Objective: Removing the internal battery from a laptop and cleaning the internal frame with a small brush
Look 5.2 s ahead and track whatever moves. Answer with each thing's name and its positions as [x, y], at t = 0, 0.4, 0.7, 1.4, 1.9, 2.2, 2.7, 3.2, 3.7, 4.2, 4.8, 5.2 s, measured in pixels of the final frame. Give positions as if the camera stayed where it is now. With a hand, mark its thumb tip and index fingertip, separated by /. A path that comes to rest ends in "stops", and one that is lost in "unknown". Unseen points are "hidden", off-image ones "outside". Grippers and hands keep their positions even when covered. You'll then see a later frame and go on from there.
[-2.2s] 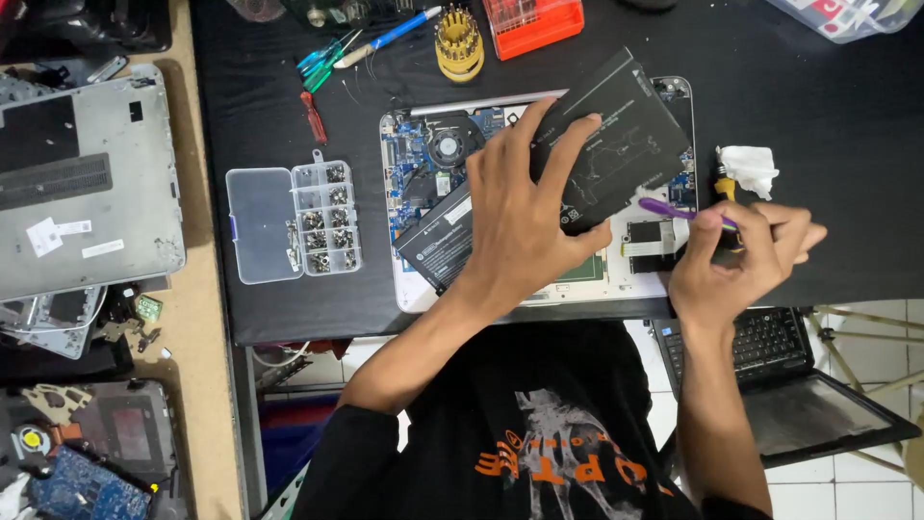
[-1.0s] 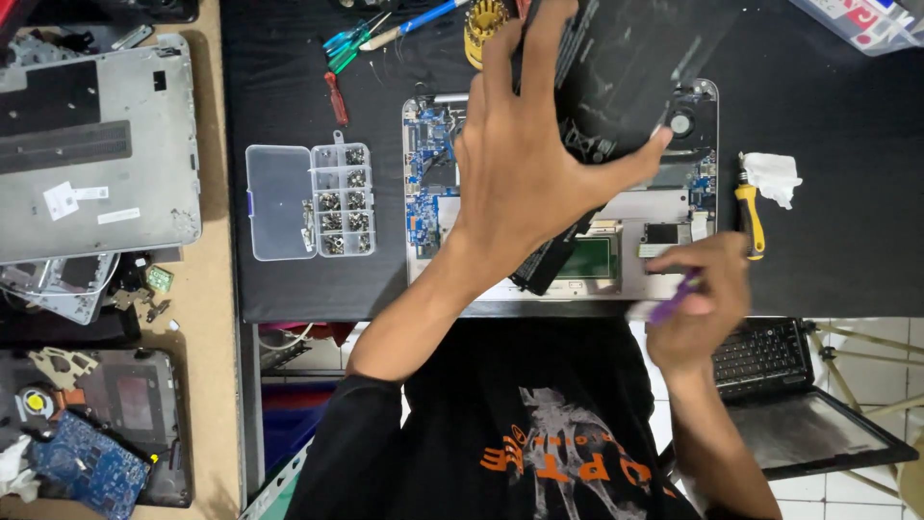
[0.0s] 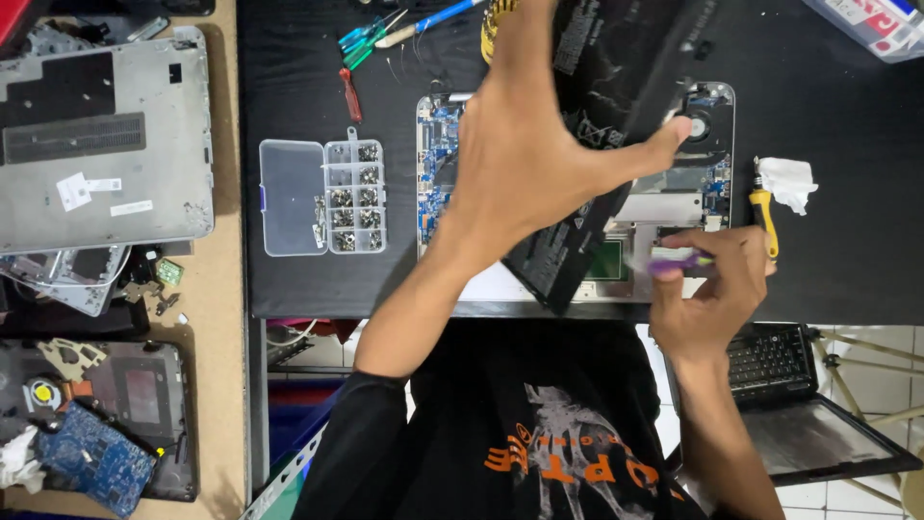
black laptop battery: [599, 118] [501, 146] [586, 154] [561, 171] [569, 174] [569, 172] [569, 173] [568, 171] [562, 169] stops
purple toothbrush: [707, 261] [743, 276] [824, 260] [730, 250] [685, 242] [680, 239] [703, 231] [658, 232] [535, 215] [540, 201] [486, 131] [478, 125]
left hand: [681, 127]/outside [480, 212]/[455, 197] [462, 181]/[460, 153] [460, 171]/[458, 154] [468, 168]/[467, 160] [469, 166]/[468, 154] [470, 164]/[466, 163] [469, 162]/[465, 165] [463, 165]/[463, 155] [461, 166]/[464, 150] [474, 185]/[469, 152] [471, 185]/[466, 152]
right hand: [665, 266]/[668, 244] [688, 250]/[628, 246] [739, 216]/[739, 262] [731, 253]/[736, 236] [669, 243]/[700, 231] [662, 233]/[696, 232] [688, 224]/[723, 232] [639, 231]/[675, 229] [512, 226]/[542, 200] [516, 215]/[551, 185] [469, 124]/[508, 111] [461, 119]/[502, 105]

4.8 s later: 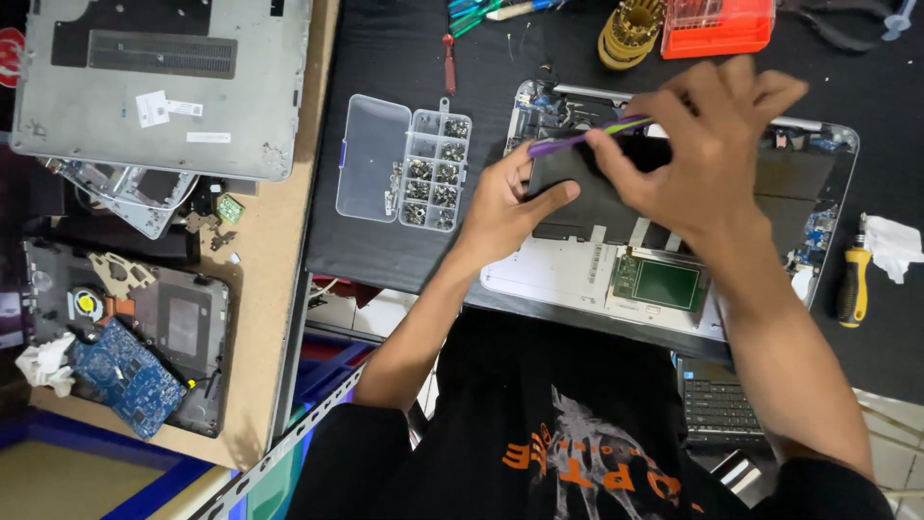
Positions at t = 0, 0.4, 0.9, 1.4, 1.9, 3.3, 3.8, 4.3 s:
black laptop battery: [676, 191] [673, 193] [676, 197] [671, 194] [673, 195] [684, 226] stops
purple toothbrush: [603, 133] [599, 125] [569, 102] [547, 112] hidden [713, 131] [694, 132] [702, 112]
left hand: [577, 187]/[573, 150] [576, 186]/[570, 150] [576, 186]/[565, 132] [576, 187]/[572, 146] [566, 172]/[571, 147] [650, 187]/[625, 171] stops
right hand: [588, 122]/[633, 116] [582, 115]/[631, 109] [566, 96]/[594, 64] [543, 112]/[558, 75] unknown

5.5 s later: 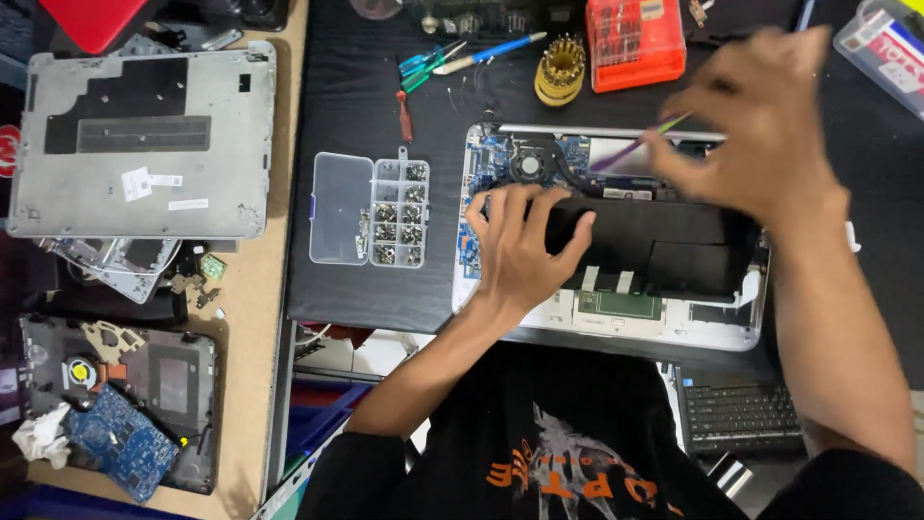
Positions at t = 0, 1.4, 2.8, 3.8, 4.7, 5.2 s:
purple toothbrush: [653, 136] [712, 167] [615, 174] [615, 170] [845, 227] [813, 202]
right hand: [643, 142]/[665, 125] [705, 160]/[726, 162] [607, 173]/[644, 152] [611, 165]/[646, 147] [847, 220]/[866, 224] [806, 193]/[818, 205]

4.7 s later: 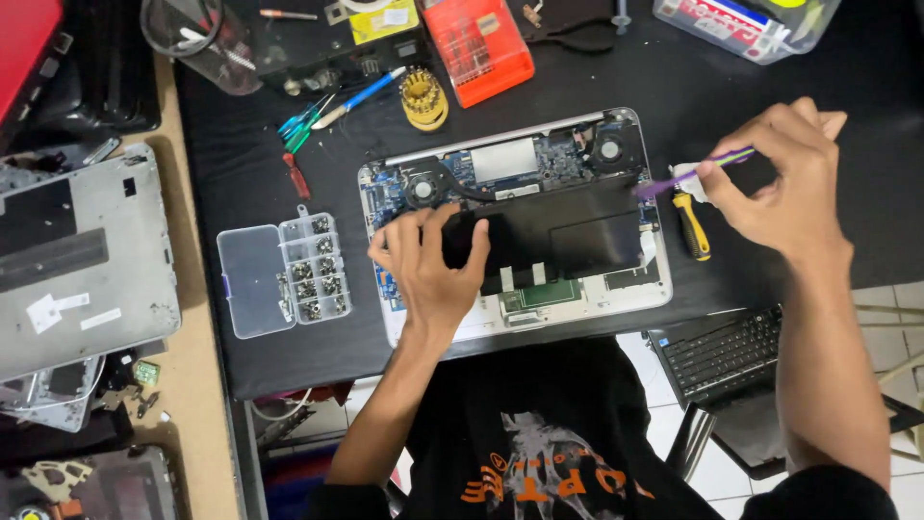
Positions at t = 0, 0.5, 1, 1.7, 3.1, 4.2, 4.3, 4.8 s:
purple toothbrush: [702, 169] [661, 156] [685, 147] [660, 161] [693, 226] [688, 271] [695, 272] [670, 283]
left hand: [482, 219]/[457, 210] [482, 219]/[457, 211] [483, 218]/[457, 210] [484, 220]/[459, 211] [484, 218]/[461, 209] [613, 283]/[619, 190] [608, 281]/[618, 190] [599, 276]/[627, 184]
right hand: [701, 162]/[718, 162] [651, 151]/[667, 158] [678, 144]/[696, 146] [654, 153]/[667, 159] [692, 224]/[702, 215] [715, 272]/[698, 270] [725, 286]/[710, 279] [683, 306]/[678, 293]

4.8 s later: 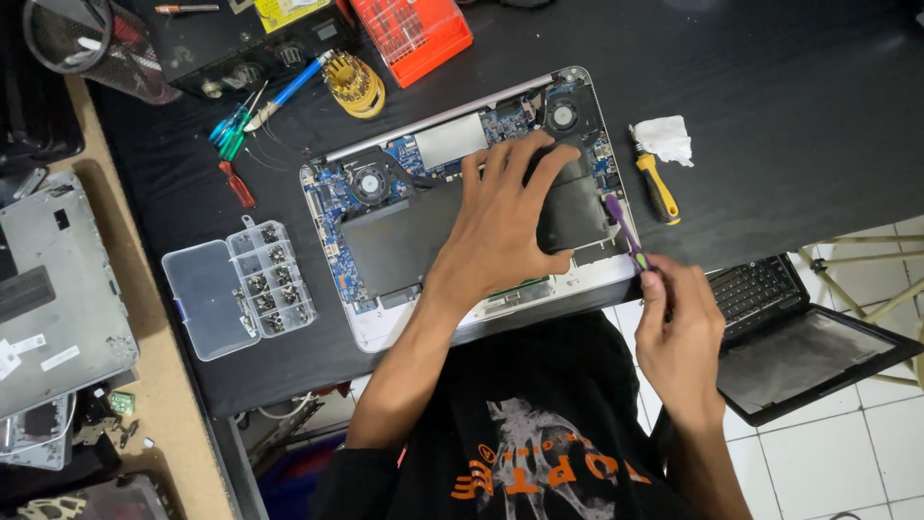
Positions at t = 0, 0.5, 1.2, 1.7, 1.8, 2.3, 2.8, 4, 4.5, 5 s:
purple toothbrush: [635, 251] [647, 254] [642, 251] [649, 247] [650, 247] [641, 245] [649, 248] [668, 233] [646, 246] [601, 274]
left hand: [562, 252]/[577, 151] [579, 239]/[582, 148] [578, 238]/[573, 172] [579, 239]/[564, 178] [576, 238]/[562, 179] [575, 248]/[566, 191] [571, 247]/[561, 194] [570, 248]/[557, 182] [573, 254]/[567, 173] [565, 266]/[554, 166]
right hand: [650, 274]/[645, 260] [667, 274]/[658, 261] [655, 270]/[645, 260] [670, 267]/[661, 250] [665, 261]/[654, 247] [655, 262]/[645, 249] [662, 267]/[652, 255] [681, 254]/[676, 239] [665, 259]/[660, 244] [628, 296]/[618, 273]

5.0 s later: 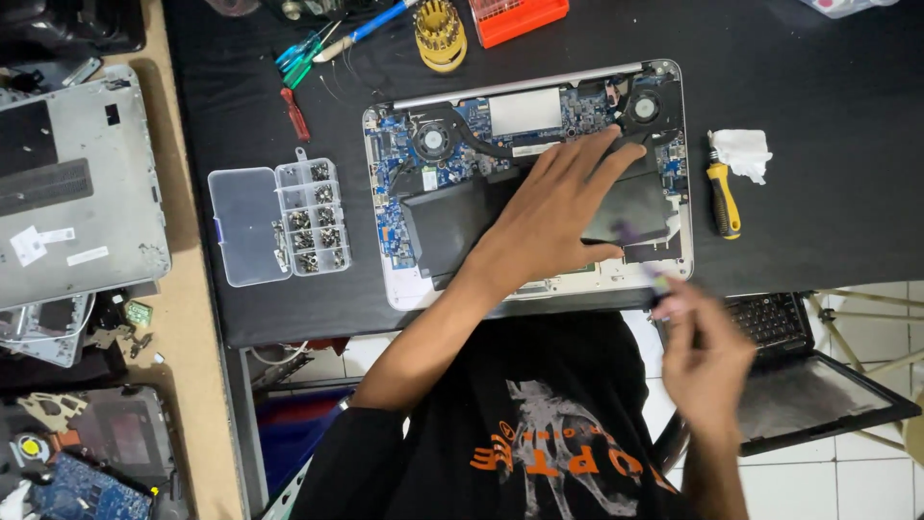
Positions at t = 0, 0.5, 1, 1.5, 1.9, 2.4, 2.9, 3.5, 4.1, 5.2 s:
black laptop battery: [537, 211] [536, 208] [538, 208] [534, 207] [533, 206] [529, 209] [528, 172] [558, 161] [540, 166] [569, 219]
purple toothbrush: [654, 274] [646, 276] [581, 267] [570, 248] [648, 317] [689, 278] [610, 260] [595, 279] [584, 279] [498, 263]
left hand: [618, 259]/[639, 155] [545, 273]/[554, 165] [521, 272]/[510, 174] [518, 275]/[505, 177] [523, 275]/[515, 179] [516, 210]/[492, 198] [486, 188]/[469, 192] [498, 178]/[507, 144] [504, 171]/[514, 133] [548, 198]/[545, 169]
right hand: [679, 300]/[672, 276] [654, 311]/[652, 289] [588, 299]/[589, 287] [573, 282]/[576, 278] [640, 345]/[657, 325] [702, 289]/[693, 277] [651, 262]/[621, 246] [640, 270]/[612, 269] [611, 285]/[588, 286] [528, 263]/[495, 257]

